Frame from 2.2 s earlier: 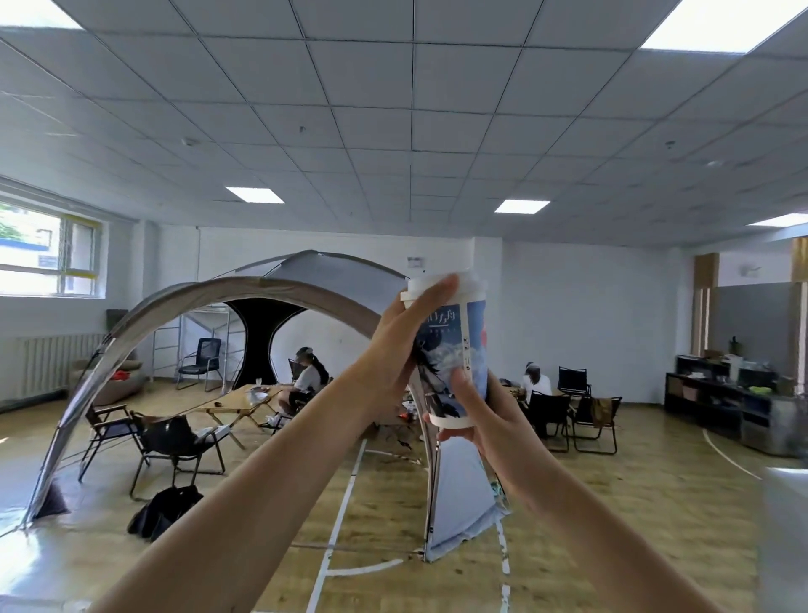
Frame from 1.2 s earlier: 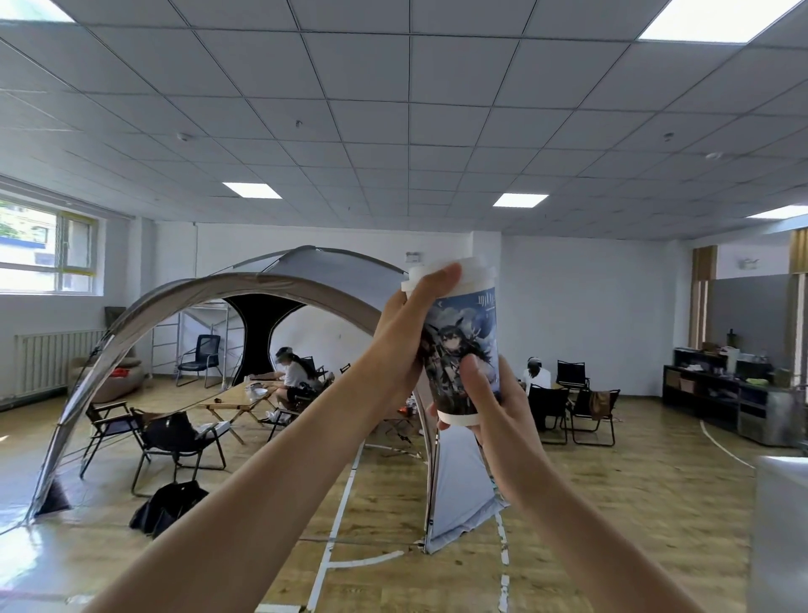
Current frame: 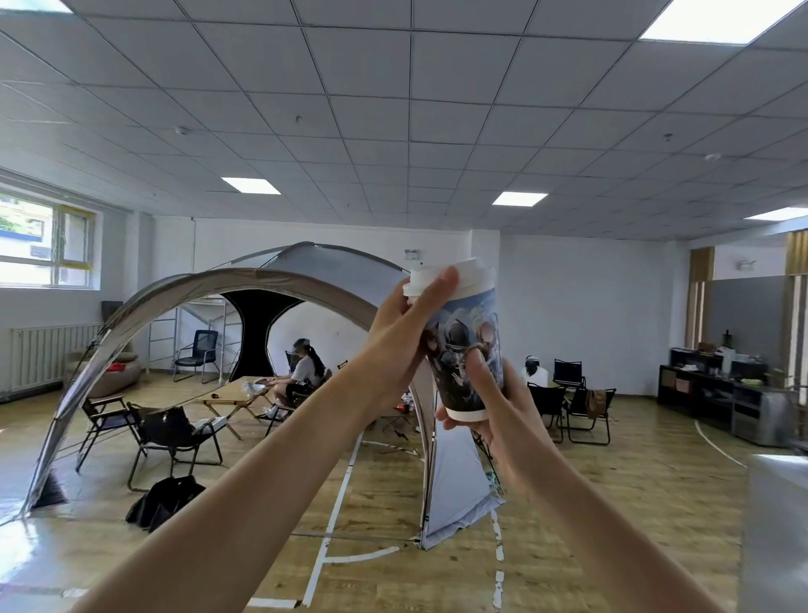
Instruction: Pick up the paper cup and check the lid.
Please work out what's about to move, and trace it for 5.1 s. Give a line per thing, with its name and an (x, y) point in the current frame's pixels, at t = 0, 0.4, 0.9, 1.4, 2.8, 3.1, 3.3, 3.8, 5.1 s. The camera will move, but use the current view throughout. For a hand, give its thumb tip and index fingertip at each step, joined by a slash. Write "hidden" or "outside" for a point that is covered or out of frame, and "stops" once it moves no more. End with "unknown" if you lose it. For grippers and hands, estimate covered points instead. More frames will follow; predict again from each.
blue illustrated paper cup with white lid: (460, 339) (455, 340) (456, 352) (443, 349) (450, 352) (453, 352) (457, 356) (471, 363) (438, 365)
left hand: (470, 277)/(453, 285) (459, 282)/(446, 288) (444, 292)/(449, 302) (439, 297)/(430, 296) (454, 300)/(457, 314) (456, 302)/(448, 311) (457, 299)/(451, 310) (460, 306)/(455, 314) (464, 446)/(421, 394)
right hand: (466, 354)/(450, 354) (461, 358)/(449, 363) (486, 353)/(439, 378) (469, 355)/(439, 370) (469, 380)/(457, 377) (478, 377)/(453, 375) (482, 375)/(451, 372) (476, 391)/(464, 386) (416, 370)/(458, 313)

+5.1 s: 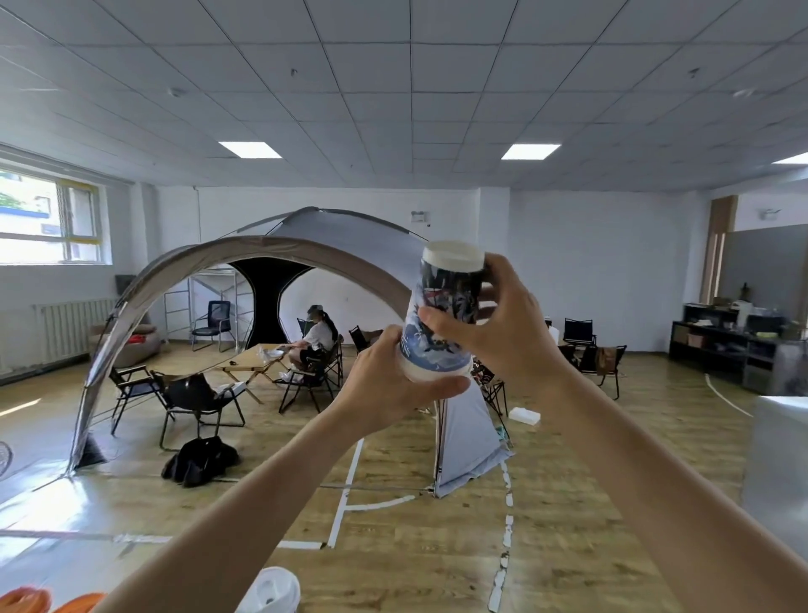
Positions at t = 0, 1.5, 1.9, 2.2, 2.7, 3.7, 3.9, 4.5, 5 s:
blue illustrated paper cup with white lid: (443, 311) outside outside outside outside stops
blue illustrated paper cup with white lid: hidden outside outside outside outside outside outside outside (468, 518)
left hand: (470, 387)/(427, 342) (631, 601)/(601, 548) outside outside outside outside outside outside (458, 464)/(445, 458)
right hand: (421, 315)/(462, 258) outside/(589, 602) outside outside outside outside outside outside (451, 571)/(483, 522)

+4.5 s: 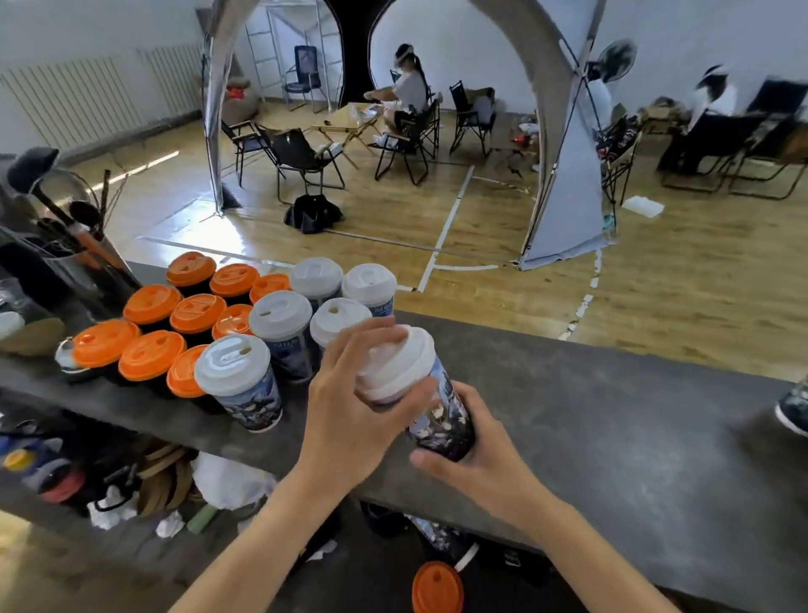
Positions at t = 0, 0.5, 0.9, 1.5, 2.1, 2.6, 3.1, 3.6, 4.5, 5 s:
blue illustrated paper cup with white lid: (418, 392) (605, 206) (722, 69) outside outside outside outside outside outside outside
left hand: (429, 382)/(407, 336) (613, 134)/(583, 150) outside unknown
right hand: (412, 454)/(431, 387) (564, 261)/(615, 224) (647, 159)/(733, 102) outside outside outside outside outside outside outside

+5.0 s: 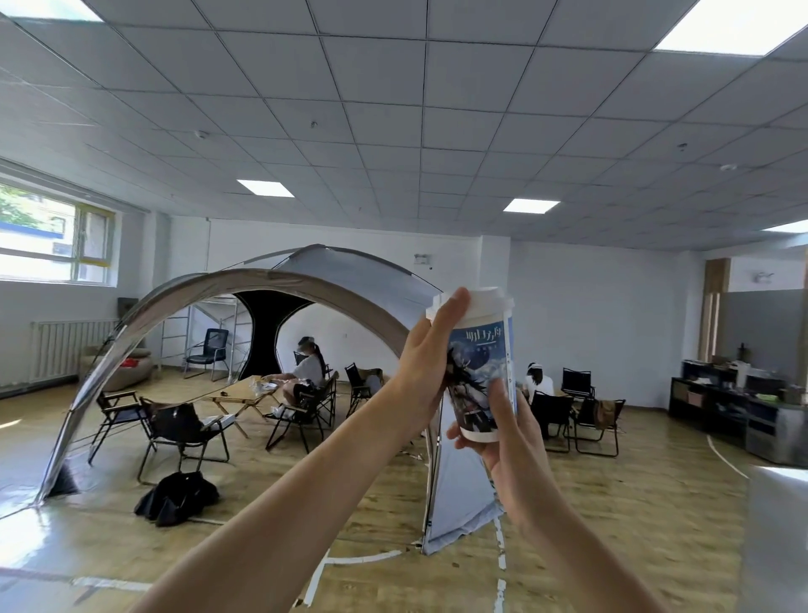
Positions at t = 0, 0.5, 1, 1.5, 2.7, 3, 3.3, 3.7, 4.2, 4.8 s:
blue illustrated paper cup with white lid: (476, 364) (467, 373) (462, 373) (455, 366) (483, 377) (494, 384) (503, 393) (486, 398) (476, 388) (487, 405)
left hand: (467, 298)/(476, 318) (462, 308)/(473, 327) (454, 310)/(472, 332) (439, 301)/(465, 325) (506, 378)/(473, 325) (524, 387)/(488, 332) (549, 400)/(490, 334) (496, 342)/(472, 337) (471, 309)/(479, 336) (496, 361)/(500, 363)
right hand: (491, 382)/(470, 374) (482, 393)/(457, 392) (480, 396)/(452, 394) (474, 380)/(440, 388) (513, 384)/(467, 391) (513, 394)/(469, 407) (524, 399)/(473, 416) (523, 407)/(460, 419) (500, 417)/(451, 431) (516, 419)/(463, 443)

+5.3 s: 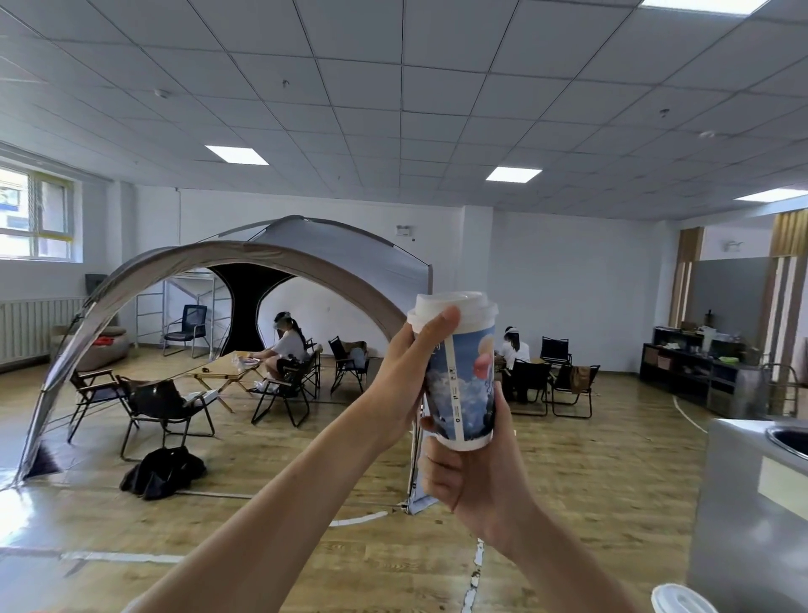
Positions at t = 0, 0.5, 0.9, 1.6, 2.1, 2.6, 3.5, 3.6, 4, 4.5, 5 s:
blue illustrated paper cup with white lid: (458, 370) (454, 363) (449, 347) (451, 355) (456, 360) (477, 366) (455, 386) (446, 386) (439, 394) (446, 390) (550, 561)
left hand: (465, 313)/(466, 345) (422, 324)/(416, 317) (411, 314)/(406, 309) (416, 314)/(412, 320) (431, 327)/(415, 318) (467, 391)/(425, 335) (446, 403)/(400, 343) (444, 368)/(399, 327) (430, 337)/(405, 335) (447, 356)/(439, 347) (565, 542)/(535, 493)
right hand: (490, 379)/(428, 424) (478, 386)/(483, 366) (485, 367)/(489, 334) (489, 362)/(485, 349) (505, 359)/(490, 354) (503, 362)/(504, 358) (481, 386)/(478, 378) (478, 411)/(457, 396) (446, 431)/(439, 409) (445, 446)/(447, 420) (545, 604)/(557, 573)

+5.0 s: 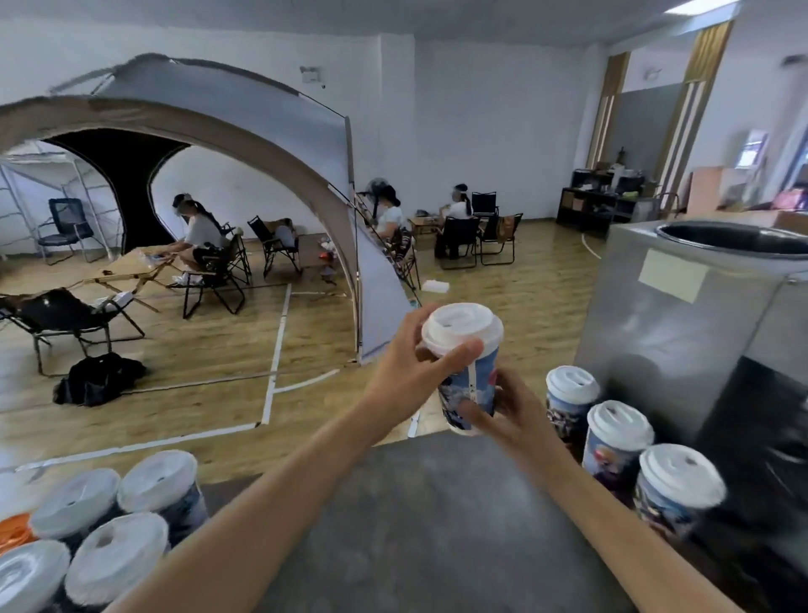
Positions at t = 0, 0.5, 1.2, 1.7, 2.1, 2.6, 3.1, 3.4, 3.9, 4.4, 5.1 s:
blue illustrated paper cup with white lid: (465, 367) (534, 428) (531, 415) (526, 412) (528, 417) (528, 417) (528, 417) (528, 417) (528, 417) (528, 417) hidden
blue illustrated paper cup with white lid: (121, 565) (121, 565) (121, 565) (121, 565) (121, 565) (121, 565) (121, 565) (168, 558) (269, 467) (337, 214) (325, 151)
left hand: (475, 345)/(449, 311) (560, 450)/(537, 399) (552, 428)/(523, 385) (551, 427)/(520, 384) (540, 447)/(491, 404) (423, 494)/(402, 468) (181, 572)/(149, 538) (165, 592)/(132, 549) (258, 462)/(229, 437) (297, 140)/(266, 146) (277, 33)/(310, 96)
right hand: (458, 398)/(470, 374) (535, 462)/(546, 439) (534, 472)/(543, 443) (533, 470)/(545, 438) (536, 477)/(541, 446) (442, 515)/(437, 487) (250, 595)/(245, 558) outside/(218, 566) (244, 524)/(268, 461) (302, 257)/(341, 202) (274, 195)/(330, 145)

